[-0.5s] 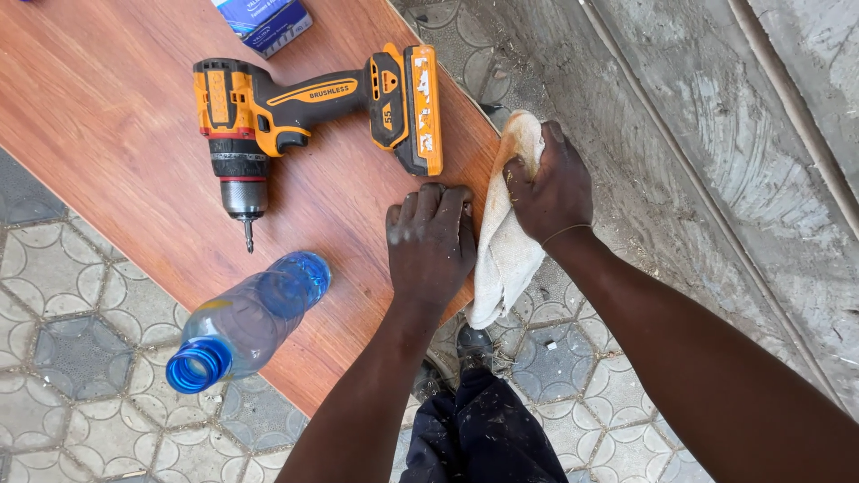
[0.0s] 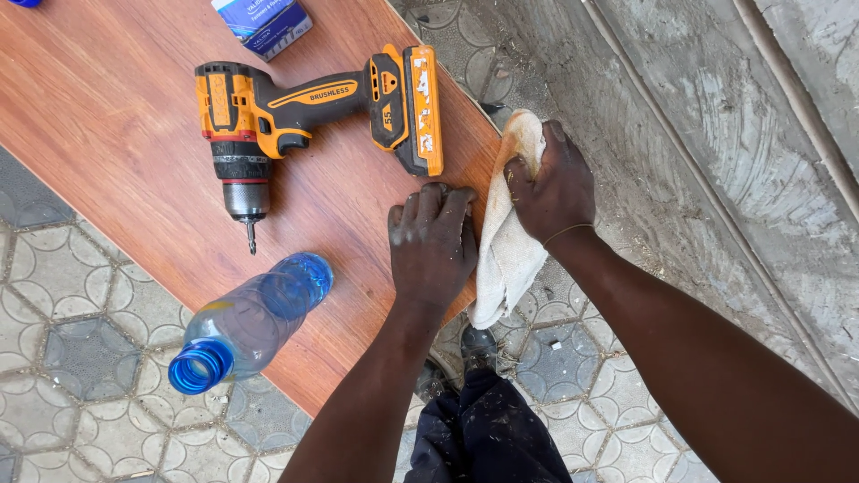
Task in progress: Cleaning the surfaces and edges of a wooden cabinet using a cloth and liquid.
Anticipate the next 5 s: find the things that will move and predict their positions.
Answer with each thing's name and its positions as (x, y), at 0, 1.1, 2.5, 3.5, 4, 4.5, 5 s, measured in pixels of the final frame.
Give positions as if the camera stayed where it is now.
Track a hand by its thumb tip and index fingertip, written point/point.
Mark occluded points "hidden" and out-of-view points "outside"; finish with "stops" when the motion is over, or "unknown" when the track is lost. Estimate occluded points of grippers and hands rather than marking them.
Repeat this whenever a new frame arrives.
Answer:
left hand: (462, 204)/(469, 196) (469, 199)/(466, 203) (452, 207)/(451, 216) (464, 206)/(469, 201) (460, 215)/(471, 201) (464, 207)/(465, 187) (456, 227)/(459, 185)

